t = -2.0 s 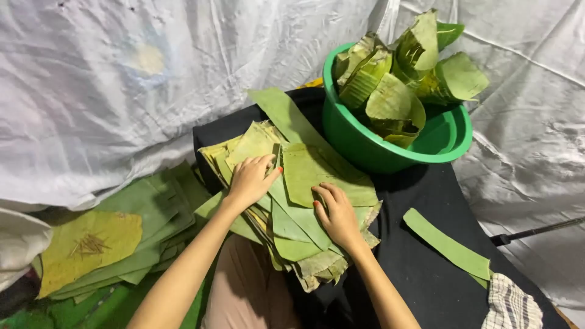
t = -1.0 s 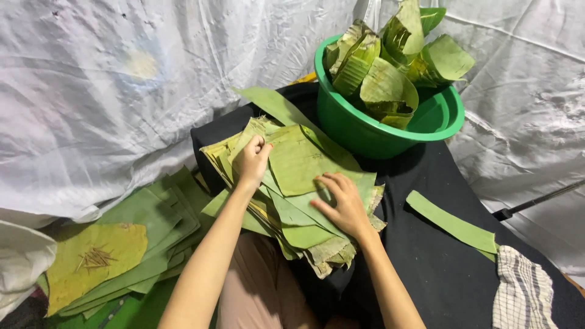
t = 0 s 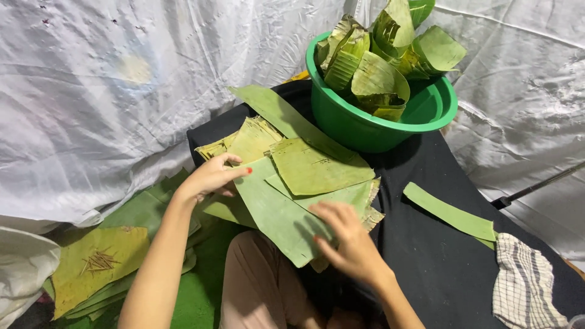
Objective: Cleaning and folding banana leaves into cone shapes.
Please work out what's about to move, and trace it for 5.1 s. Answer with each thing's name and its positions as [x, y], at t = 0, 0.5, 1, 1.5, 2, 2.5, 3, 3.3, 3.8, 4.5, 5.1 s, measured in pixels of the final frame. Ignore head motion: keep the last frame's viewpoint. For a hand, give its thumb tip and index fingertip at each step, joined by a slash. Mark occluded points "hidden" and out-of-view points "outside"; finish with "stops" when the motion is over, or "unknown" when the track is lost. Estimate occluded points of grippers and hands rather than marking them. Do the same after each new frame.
yellow-green banana leaf piece with brown marks: [315, 169] [315, 169] [315, 169] [315, 169] [323, 121] [337, 123] [450, 288] outside [445, 322] stops
green ribbed banana leaf piece: [279, 212] [259, 196] [322, 170] [322, 176] [318, 174] [318, 176] [446, 264] [447, 315] [437, 315] [428, 311] [410, 279]
white checkered cloth: [524, 283] [524, 283] [524, 283] [524, 283] [524, 283] [524, 283] [524, 283] [524, 283] [521, 287] [565, 301] [468, 316]
left hand: [248, 170]/[242, 165] [218, 170]/[224, 165] [280, 167]/[271, 162] [283, 163]/[265, 150] [278, 160]/[278, 152] [285, 152]/[284, 143] [414, 216]/[407, 214] [420, 263]/[415, 254] [418, 275]/[416, 241] [408, 262]/[405, 255] [403, 255]/[402, 247]
right hand: [320, 240]/[313, 207] [315, 257]/[305, 244] [378, 190]/[365, 179] [362, 181]/[377, 166] [350, 170]/[361, 162] [351, 165]/[352, 161] [498, 276]/[503, 269] outside/[505, 328] [480, 287]/[514, 284] [574, 312]/[579, 296] [446, 286]/[472, 281]

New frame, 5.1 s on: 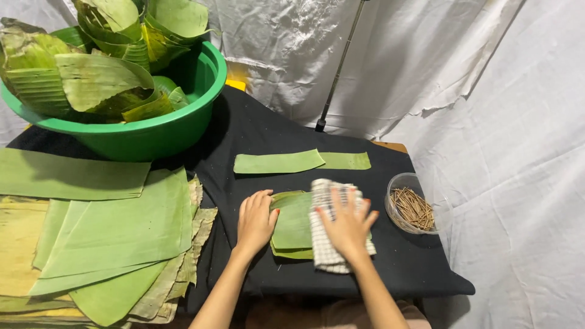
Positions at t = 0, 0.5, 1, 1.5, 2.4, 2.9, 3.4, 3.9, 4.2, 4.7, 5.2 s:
green ribbed banana leaf piece: [297, 222] [296, 220] [291, 221] [313, 220] [316, 220] [310, 224] [315, 203] [314, 219] [312, 220] [307, 223] [299, 225]
white checkered cloth: [336, 224] [338, 219] [328, 227] [314, 224] [344, 166] [349, 165] [349, 165] [343, 160] [339, 162] [346, 206] [331, 204]
left hand: [277, 210]/[273, 203] [278, 213]/[274, 200] [273, 214]/[273, 202] [271, 213]/[272, 202] [271, 212]/[272, 204] [275, 212]/[275, 206] [266, 217]/[275, 216] [283, 219]/[267, 195] [282, 220]/[268, 196] stops
right hand: [319, 210]/[333, 190] [318, 206]/[335, 186] [306, 210]/[323, 190] [296, 211]/[307, 189] [340, 157]/[336, 143] [338, 211]/[325, 190] [356, 223]/[349, 215] [333, 173]/[339, 152] [335, 165]/[341, 139] [336, 208]/[343, 190] [321, 208]/[320, 188]

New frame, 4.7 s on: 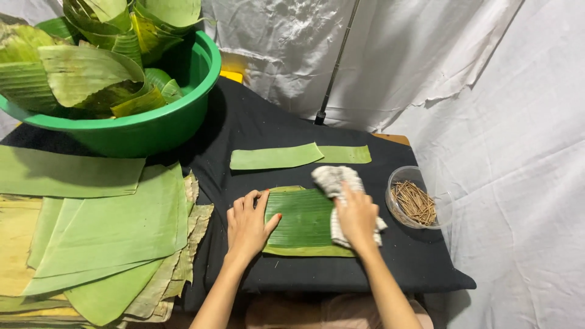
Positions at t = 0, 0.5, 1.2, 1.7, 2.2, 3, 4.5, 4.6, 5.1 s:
yellow-green banana leaf piece with brown marks: [311, 251] [311, 251] [311, 251] [311, 251] [311, 251] [302, 218] [272, 215] [280, 207] [295, 223]
green ribbed banana leaf piece: [306, 219] [299, 221] [313, 221] [309, 180] [289, 162] stops
white checkered cloth: [346, 201] [330, 199] [348, 157] [348, 157] [363, 163] [371, 132] [299, 188] [317, 182] [374, 163]
left hand: [280, 216]/[267, 193] [277, 215]/[265, 195] [283, 225]/[269, 202] [264, 192]/[270, 172] [279, 218]/[258, 190] [271, 205]/[274, 188] [277, 218]/[267, 181] [275, 218]/[267, 180] [275, 198]/[280, 185]
right hand: [337, 203]/[343, 184] [321, 203]/[320, 183] [332, 220]/[334, 191] [354, 190]/[341, 173] [351, 188]/[365, 170] [394, 142]/[394, 143] [292, 205]/[288, 184] [312, 195]/[308, 177] [379, 171]/[379, 152]

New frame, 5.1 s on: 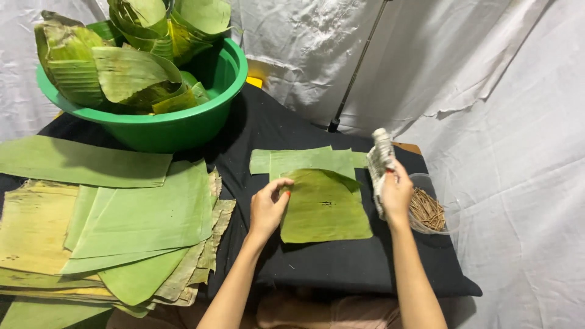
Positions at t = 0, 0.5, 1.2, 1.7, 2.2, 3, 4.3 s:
yellow-green banana leaf piece with brown marks: [324, 207] [341, 204] [322, 203] [327, 200] [334, 194] [334, 229] [358, 229]
white checkered cloth: [382, 167] [394, 166] [353, 184] [348, 183] [371, 166] stops
left hand: [287, 196]/[293, 183] [283, 214]/[299, 203] [299, 218]/[288, 195] [295, 221]/[282, 197] [304, 202]/[285, 171] [283, 226]/[290, 223] [304, 189]/[308, 187]
right hand: [387, 175]/[387, 157] [401, 175]/[400, 155] [347, 197]/[347, 183] [349, 191]/[344, 181] [344, 182]/[338, 170] [330, 235]/[322, 229] [373, 192]/[368, 187]

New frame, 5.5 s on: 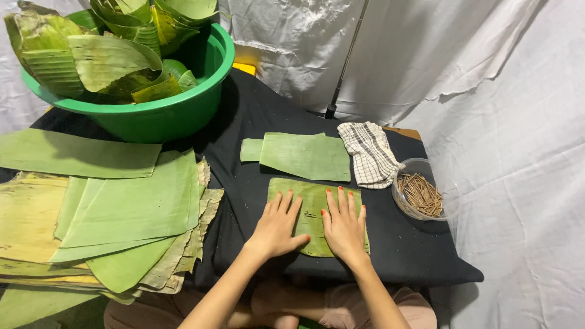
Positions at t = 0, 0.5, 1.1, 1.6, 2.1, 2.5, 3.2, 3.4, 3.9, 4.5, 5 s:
yellow-green banana leaf piece with brown marks: [313, 216] [309, 216] [312, 215] [316, 219] [315, 203] [307, 203] [319, 206] [321, 208] [292, 211] [292, 229] [318, 235]
green ribbed banana leaf piece: [305, 156] [305, 156] [305, 156] [305, 156] [305, 156] [294, 154] [301, 137] [313, 131] [321, 214] [308, 213] [305, 206]
left hand: [307, 237]/[297, 198] [300, 237]/[286, 222] [319, 229]/[290, 214] [291, 230]/[284, 214] [281, 217]/[278, 184] [274, 222]/[276, 180] [292, 221]/[281, 190] [295, 220]/[282, 191] [289, 212]/[284, 190] [286, 211]/[275, 181] [278, 207]/[263, 178]
right hand: [325, 210]/[329, 192] [323, 213]/[334, 192] [322, 210]/[332, 191] [347, 211]/[352, 194] [337, 169]/[343, 173] [319, 167]/[342, 158] [342, 127]/[348, 121] [357, 116]/[362, 105] [330, 171]/[334, 146] [344, 220]/[347, 203] [351, 176]/[351, 171]

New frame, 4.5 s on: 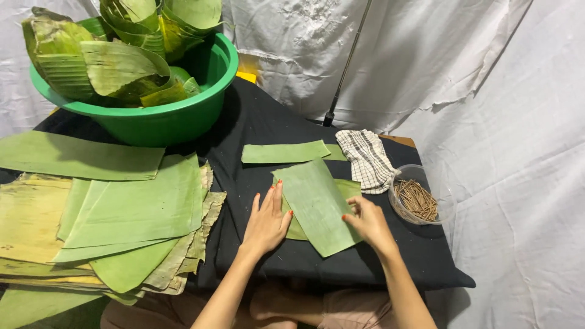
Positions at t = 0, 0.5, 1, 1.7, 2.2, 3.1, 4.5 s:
yellow-green banana leaf piece with brown marks: [295, 228] [320, 234] [322, 232] [323, 223] [323, 222] [333, 214] [338, 220]
green ribbed banana leaf piece: [317, 206] [313, 200] [314, 198] [319, 181] [318, 176] [327, 170] [331, 175]
left hand: [290, 211]/[280, 182] [282, 207]/[268, 179] [278, 201]/[261, 171] [284, 184]/[272, 167] [276, 164]/[278, 173] [273, 185]/[292, 173] [273, 189]/[267, 162]
right hand: [345, 220]/[347, 205] [351, 179]/[351, 174] [347, 202]/[361, 191] [351, 173]/[355, 180] [345, 184]/[348, 182] [355, 179]/[357, 175] [379, 165]/[382, 163]

